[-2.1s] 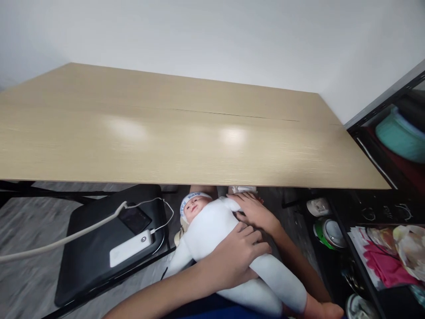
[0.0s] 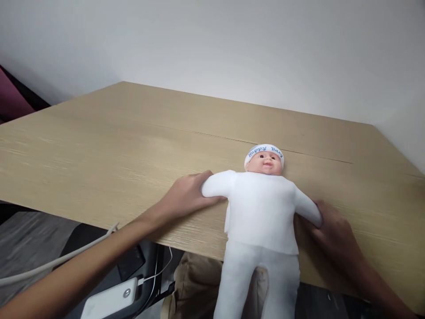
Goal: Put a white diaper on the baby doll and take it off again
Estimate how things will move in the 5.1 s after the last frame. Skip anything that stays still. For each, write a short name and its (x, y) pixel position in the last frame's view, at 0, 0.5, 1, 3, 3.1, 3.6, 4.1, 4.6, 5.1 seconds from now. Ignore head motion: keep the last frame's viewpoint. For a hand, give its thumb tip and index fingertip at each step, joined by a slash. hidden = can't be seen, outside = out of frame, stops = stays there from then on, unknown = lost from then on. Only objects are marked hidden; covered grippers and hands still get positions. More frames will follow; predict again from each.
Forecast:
baby doll in white outfit: (261, 222) (257, 154) (258, 132) (267, 139) stops
white diaper with orange print: hidden hidden hidden outside outside (251, 304) (247, 305) (239, 291) (241, 262)
left hand: (224, 195)/(211, 188) (233, 146)/(221, 141) (235, 132)/(226, 127) unknown
right hand: (304, 215)/(303, 205) (284, 157)/(287, 153) (278, 140)/(283, 134) outside/(277, 316) outside (269, 308)/(265, 284) (258, 306)/(261, 262) (223, 252)/(232, 218) (224, 249)/(233, 216)

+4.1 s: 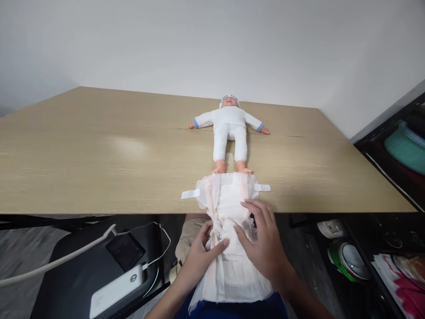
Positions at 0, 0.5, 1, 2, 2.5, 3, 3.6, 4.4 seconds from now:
baby doll in white outfit: (230, 121) (230, 121) (230, 121) (225, 108) (218, 102) (215, 100) (223, 110) (226, 121)
white diaper with orange print: (230, 230) (226, 231) (225, 213) (234, 198) (229, 165) (227, 160) (225, 151) (225, 151)
left hand: (230, 237)/(221, 222) (212, 231)/(210, 218) (214, 165)/(241, 156) (249, 133)/(249, 124) (244, 119)/(245, 110) (241, 113)/(244, 105) (243, 140)/(245, 130) (207, 163)/(216, 155)
right hand: (235, 225)/(235, 201) (211, 210)/(215, 187) (212, 209)/(215, 186) (214, 173)/(217, 159) (214, 144)/(216, 133) unknown

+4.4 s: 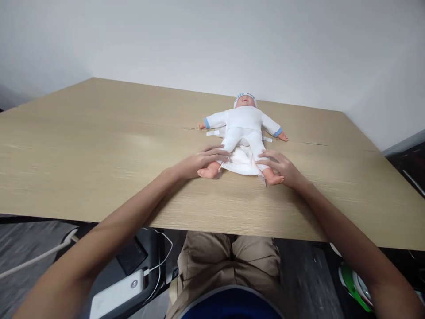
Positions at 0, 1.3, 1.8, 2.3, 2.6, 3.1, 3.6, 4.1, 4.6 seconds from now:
white diaper with orange print: (242, 160) (246, 134) (245, 131) (243, 147) (243, 148) (242, 155) (242, 154) (242, 153) (246, 146)
left hand: (218, 170)/(229, 162) (235, 118)/(233, 124) unknown
right hand: (271, 166)/(257, 165) (260, 127)/(258, 128) (253, 121)/(251, 122) unknown

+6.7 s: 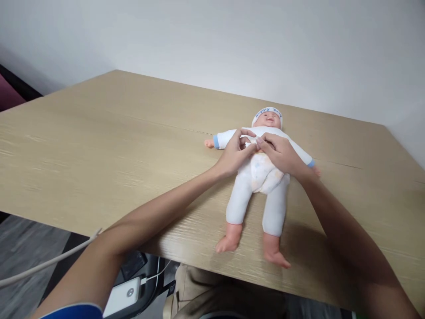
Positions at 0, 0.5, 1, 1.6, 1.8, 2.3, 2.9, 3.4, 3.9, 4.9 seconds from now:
white diaper with orange print: (265, 169) (264, 168) (262, 161) (263, 165) (263, 166) (263, 165) (261, 167) (260, 167) (258, 166) outside
left hand: (256, 143)/(253, 138) (253, 146)/(248, 138) (254, 177)/(252, 176) (256, 187)/(244, 187) (253, 186)/(248, 185) (254, 186)/(243, 184) (258, 187)/(252, 178) (258, 175)/(256, 177) (252, 170)/(248, 178) (236, 145)/(225, 138)
right hand: (257, 135)/(262, 149) (258, 145)/(266, 152) unknown

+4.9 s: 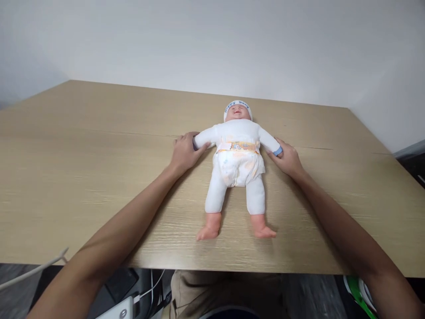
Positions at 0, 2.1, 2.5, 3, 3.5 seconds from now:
baby doll in white outfit: (237, 142) outside outside outside outside
white diaper with orange print: (238, 165) (238, 165) (238, 165) (238, 165) outside
small black wired device: (121, 284) (108, 300) outside outside outside
left hand: (213, 145)/(202, 139) (124, 262)/(120, 255) (148, 286)/(154, 300) outside outside
right hand: (266, 150)/(268, 143) (250, 288)/(243, 286) (257, 279)/(249, 276) (286, 306)/(279, 297) (283, 309)/(285, 314)

